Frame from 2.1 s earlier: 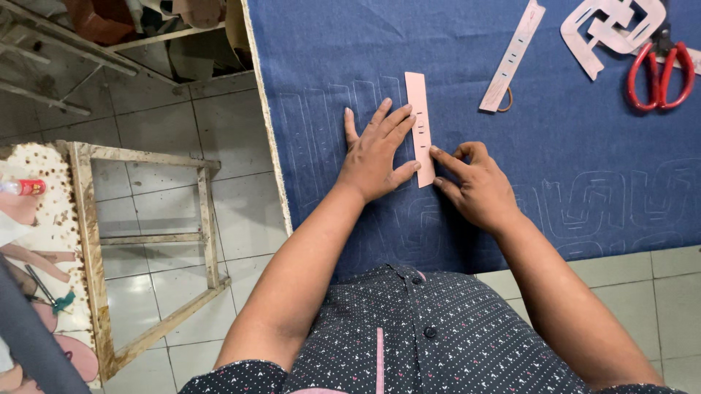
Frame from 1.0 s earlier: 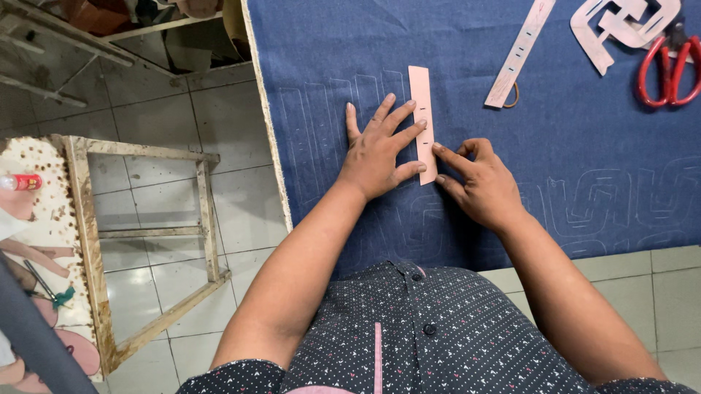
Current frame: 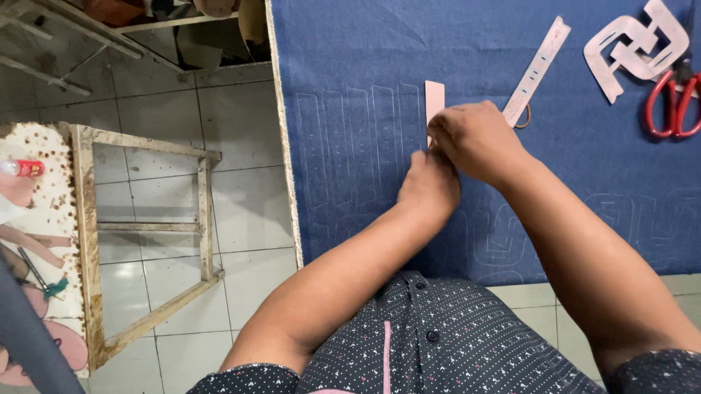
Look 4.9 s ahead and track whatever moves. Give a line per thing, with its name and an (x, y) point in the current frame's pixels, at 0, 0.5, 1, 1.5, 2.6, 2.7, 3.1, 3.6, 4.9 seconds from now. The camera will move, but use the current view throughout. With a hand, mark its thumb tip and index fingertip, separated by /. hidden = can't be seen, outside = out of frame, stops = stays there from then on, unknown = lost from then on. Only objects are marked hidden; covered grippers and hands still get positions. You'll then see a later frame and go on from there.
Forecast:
plain pink slotted strip template: (436, 134) (436, 133) (436, 136) (435, 138) (434, 139) (434, 140) (434, 140) (434, 140) (425, 143)
thin marking pen: hidden hidden (453, 87) (456, 190) (438, 147) (446, 155) (442, 159) (449, 138) hidden
left hand: (450, 166)/(441, 154) (446, 161)/(442, 142) (439, 183)/(441, 153) (432, 179)/(440, 144) (426, 141)/(433, 142) (428, 161)/(432, 143) (426, 162)/(431, 141) (427, 166)/(423, 151) (418, 167)/(412, 151)
right hand: (431, 132)/(436, 132) (436, 77)/(438, 74) (454, 85)/(456, 83) (461, 201)/(463, 196) (442, 151)/(444, 147) (452, 155)/(456, 152) (449, 161)/(451, 157) (455, 140)/(457, 135) (473, 119)/(468, 109)

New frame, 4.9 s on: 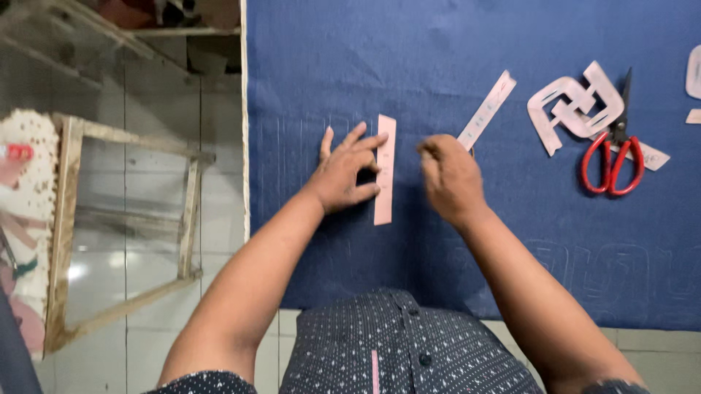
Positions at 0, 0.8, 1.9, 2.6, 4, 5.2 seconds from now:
plain pink slotted strip template: (384, 170) (409, 168) (410, 167) (419, 163) (413, 168) (412, 169)
thin marking pen: hidden hidden hidden hidden (425, 224) (422, 187)
left hand: (377, 191)/(372, 176) (400, 194)/(408, 155) (399, 208)/(412, 168) (426, 201)/(409, 200) (405, 186)/(419, 169) (407, 195)/(410, 172)
right hand: (424, 154)/(420, 144) (421, 212)/(425, 179) (420, 218)/(421, 185) (406, 169)/(409, 165) (431, 238)/(431, 230) (428, 187)/(431, 184)

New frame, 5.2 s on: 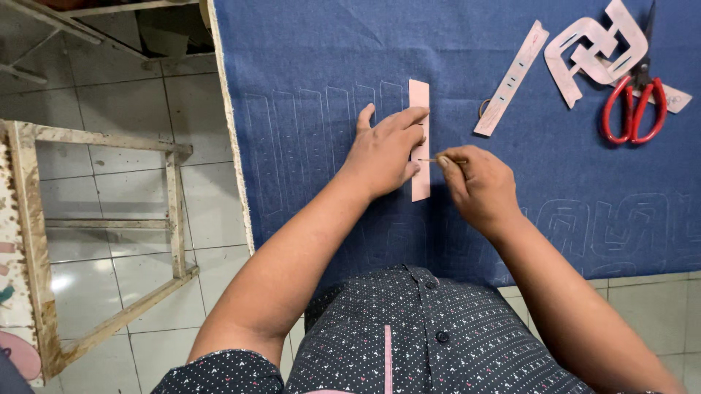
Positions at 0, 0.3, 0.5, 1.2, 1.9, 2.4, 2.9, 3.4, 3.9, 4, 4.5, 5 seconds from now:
plain pink slotted strip template: (419, 140) (418, 139) (418, 140) (417, 141) (416, 141) (435, 138) stops
thin marking pen: (434, 160) (429, 164) (436, 151) (440, 130) hidden hidden hidden hidden hidden hidden hidden hidden
pink strip template with handwriting: (512, 79) (512, 79) (512, 79) (512, 79) (550, 65) (556, 68) stops
orange rubber band: (489, 111) (489, 111) (489, 111) (489, 111) (505, 97) (526, 87) stops
left hand: (416, 169)/(418, 144) (414, 167)/(418, 143) (413, 168)/(412, 148) (411, 168)/(407, 152) (414, 182)/(419, 134) (429, 177)/(440, 132) (433, 178)/(439, 129) (433, 177)/(438, 130) (433, 176)/(437, 129) (433, 176)/(436, 128) (434, 179)/(447, 139) (445, 179)/(436, 149)
right hand: (441, 158)/(444, 155) (433, 169)/(435, 162) (444, 154)/(444, 149) (443, 132)/(444, 125) (497, 131)/(501, 100) (449, 190)/(449, 151) (456, 176)/(458, 141) (502, 94)/(509, 88) (447, 196)/(451, 160) (446, 195)/(450, 159) (449, 196)/(450, 161) (456, 133)/(454, 127)

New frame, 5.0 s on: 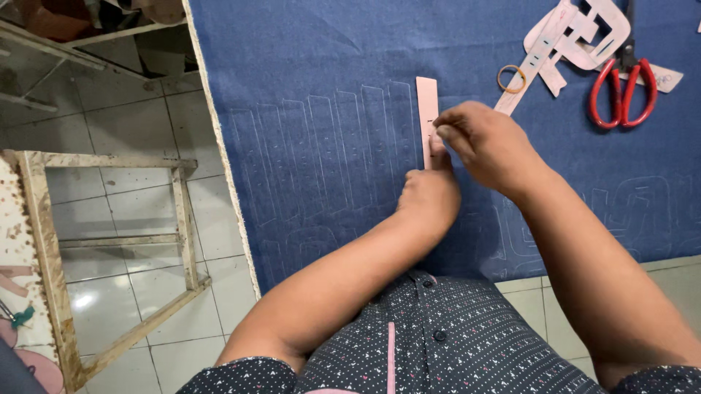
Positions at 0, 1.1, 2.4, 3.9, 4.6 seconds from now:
thin marking pen: hidden (444, 78) (437, 204) (445, 160) (438, 139)
left hand: (441, 176)/(430, 147) (433, 166)/(439, 144) (430, 177)/(431, 140) (427, 164)/(429, 138) (426, 166)/(427, 141)
right hand: (442, 130)/(441, 124) (446, 74)/(450, 71) (443, 214)/(442, 206) (452, 165)/(452, 160) (445, 143)/(445, 138)

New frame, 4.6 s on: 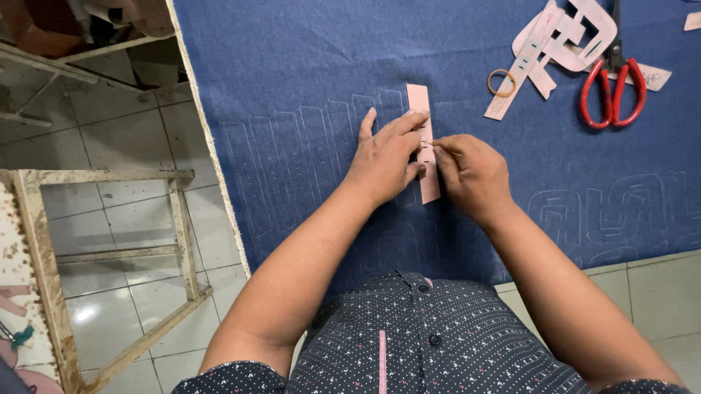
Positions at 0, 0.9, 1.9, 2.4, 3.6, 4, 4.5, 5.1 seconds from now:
plain pink slotted strip template: (424, 143) (421, 140) (441, 135) (442, 134) (445, 126) (446, 132) stops
thin marking pen: (433, 144) hidden (472, 171) (473, 169) (442, 72) (458, 87) (473, 189) (456, 191)
pink strip template with handwriting: (524, 62) (535, 50) (583, 48) stops
orange rubber band: (501, 83) (501, 79) (557, 70) stops
left hand: (421, 171)/(422, 146) (416, 168)/(414, 133) (439, 172)/(434, 128) (444, 178)/(445, 134) (455, 154)/(450, 147) (446, 153)/(450, 124) (439, 156)/(449, 129) (437, 143)/(445, 136)
right hand: (439, 148)/(439, 143) (491, 121)/(493, 92) (456, 190)/(452, 146) (460, 185)/(455, 146) (444, 66)/(445, 62) (460, 93)/(462, 88) (479, 197)/(478, 190) (458, 198)/(459, 192)

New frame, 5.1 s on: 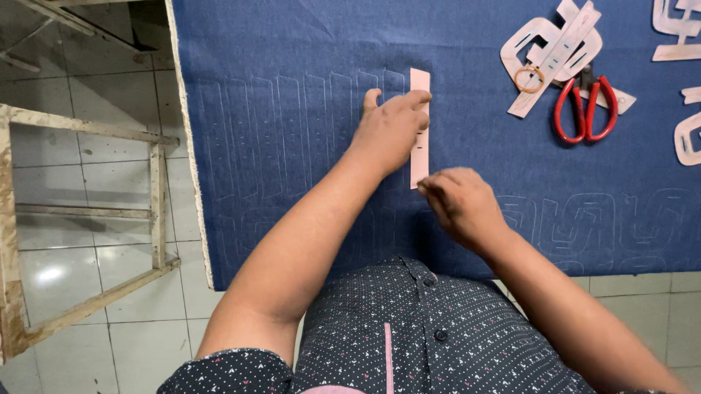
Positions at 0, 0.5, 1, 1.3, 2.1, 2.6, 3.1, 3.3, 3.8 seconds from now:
plain pink slotted strip template: (419, 128) (419, 129) (419, 129) (419, 129) (419, 128) (437, 130) stops
thin marking pen: (422, 185) (433, 135) (433, 148) (436, 131) (428, 111) hidden hidden hidden hidden
left hand: (412, 137)/(420, 131) (415, 145)/(420, 129) (413, 143)/(414, 133) (414, 144)/(412, 137) (413, 141)/(414, 131) (427, 161)/(431, 110) (431, 161)/(434, 116) (431, 160)/(434, 115) (433, 174)/(437, 120)
right hand: (423, 192)/(424, 186) (442, 137)/(444, 132) (441, 147)/(443, 145) (444, 132)/(446, 128) (434, 114)/(436, 110) (452, 187)/(457, 153) (444, 191)/(449, 153) stops

